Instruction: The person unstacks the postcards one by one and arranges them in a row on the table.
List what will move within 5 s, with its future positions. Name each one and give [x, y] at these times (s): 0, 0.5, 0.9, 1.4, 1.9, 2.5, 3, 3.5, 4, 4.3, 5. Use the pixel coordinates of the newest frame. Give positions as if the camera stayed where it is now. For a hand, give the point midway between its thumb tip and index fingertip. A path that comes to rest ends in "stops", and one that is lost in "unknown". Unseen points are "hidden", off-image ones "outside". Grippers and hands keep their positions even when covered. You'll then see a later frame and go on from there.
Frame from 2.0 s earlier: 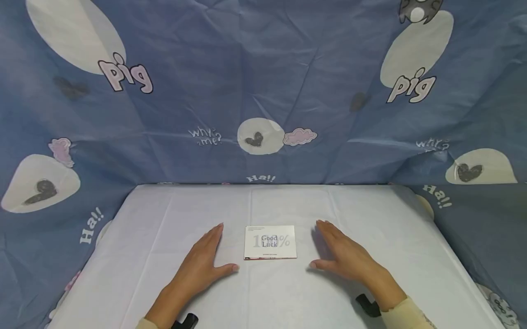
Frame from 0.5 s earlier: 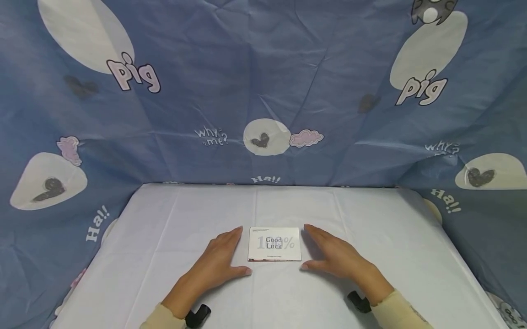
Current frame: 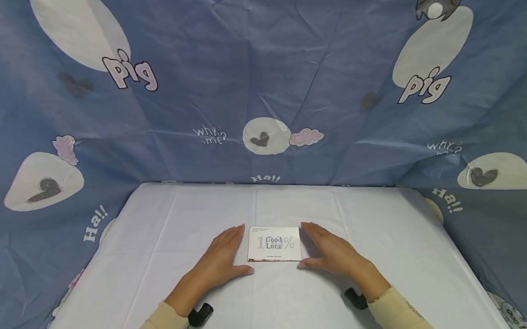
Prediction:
white "Good Luck" postcard: [274, 243] [274, 243] [274, 243] [274, 243] [274, 243] [274, 242] [272, 239] [270, 235] [269, 232] [267, 231] [264, 228]
left hand: [242, 247] [245, 246] [250, 243] [250, 243] [250, 242] [250, 241] [249, 238] [247, 235] [245, 232] [244, 231] [241, 227]
right hand: [296, 243] [292, 243] [291, 242] [290, 243] [290, 244] [289, 243] [287, 239] [285, 235] [284, 231] unknown

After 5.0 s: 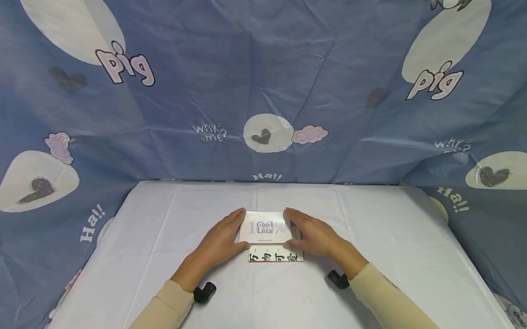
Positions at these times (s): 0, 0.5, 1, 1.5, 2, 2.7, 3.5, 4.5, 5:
white "Good Luck" postcard: [265, 228] [262, 226] [260, 223] [257, 219] [255, 215] [251, 209] [246, 203] [240, 203] [240, 202]
left hand: [241, 227] [238, 225] [237, 222] [234, 218] [232, 214] [229, 210] [224, 203] [219, 203] [219, 204]
right hand: [280, 227] [277, 225] [274, 221] [271, 217] [268, 213] [262, 209] [257, 203] [252, 204] [256, 205]

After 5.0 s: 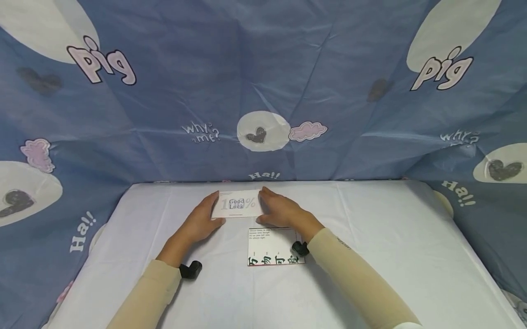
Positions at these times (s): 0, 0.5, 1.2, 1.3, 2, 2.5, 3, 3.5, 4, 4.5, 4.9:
white postcard with green characters: [276, 246] [276, 246] [276, 246] [276, 246] [276, 246] [275, 245] [276, 246] [278, 245] [281, 239] [285, 234] [286, 225]
left hand: [215, 205] [231, 216] [251, 244] [251, 245] [250, 245] [250, 245] [250, 245] [253, 244] [256, 238] [260, 234] [262, 226]
right hand: [253, 205] [265, 216] [283, 241] [285, 242] [288, 246] [288, 246] [288, 247] [291, 245] [294, 239] [297, 234] [298, 225]

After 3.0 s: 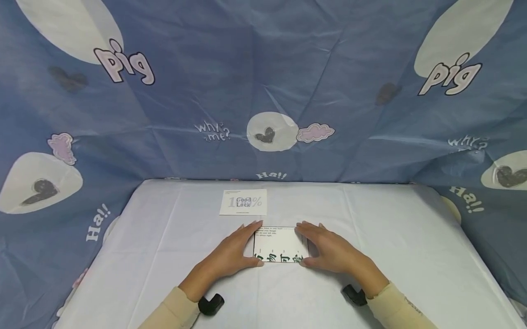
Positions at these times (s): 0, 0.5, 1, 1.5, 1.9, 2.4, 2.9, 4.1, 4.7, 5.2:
white postcard with green characters: [281, 244] [284, 244] [286, 238] [291, 233] [292, 225] [292, 214] [293, 204] stops
left hand: [256, 242] [259, 242] [262, 235] [266, 232] [268, 225] [270, 213] [272, 203] [270, 199] stops
right hand: [294, 245] [296, 244] [299, 238] [302, 233] [303, 224] [303, 213] [303, 204] stops

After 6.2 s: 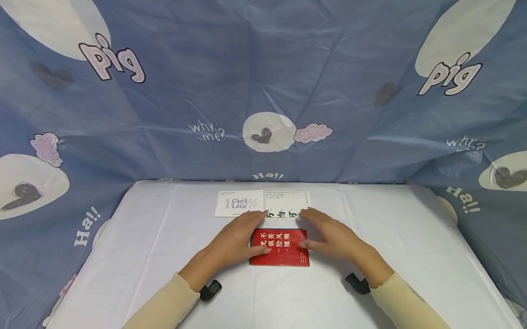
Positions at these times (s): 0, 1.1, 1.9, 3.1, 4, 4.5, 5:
red postcard with white characters: [280, 247] [280, 247] [280, 246] [286, 246] [300, 240] [310, 233] [320, 229]
left hand: [263, 231] [255, 246] [255, 245] [261, 243] [275, 238] [285, 230] [297, 226]
right hand: [295, 228] [294, 248] [295, 249] [299, 247] [314, 241] [323, 234] [332, 230]

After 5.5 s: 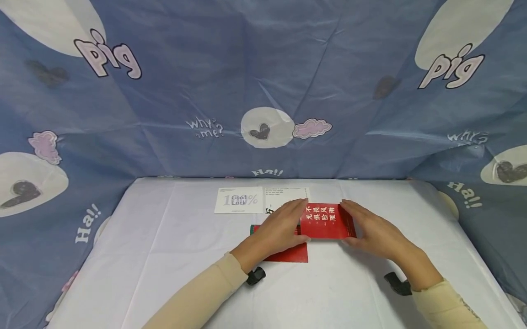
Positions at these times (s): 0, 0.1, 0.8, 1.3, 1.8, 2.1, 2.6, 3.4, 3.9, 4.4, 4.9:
red postcard with white characters: [327, 221] [328, 219] [337, 214] [341, 209] [344, 204] stops
left hand: [303, 218] [305, 217] [312, 212] [316, 207] [320, 203] [322, 200] [322, 200] [323, 201] [322, 201] [322, 202] [324, 212]
right hand: [338, 222] [339, 221] [346, 215] [350, 210] [352, 205] [354, 203] [353, 203] [350, 203] [350, 203] [354, 204] [338, 209]

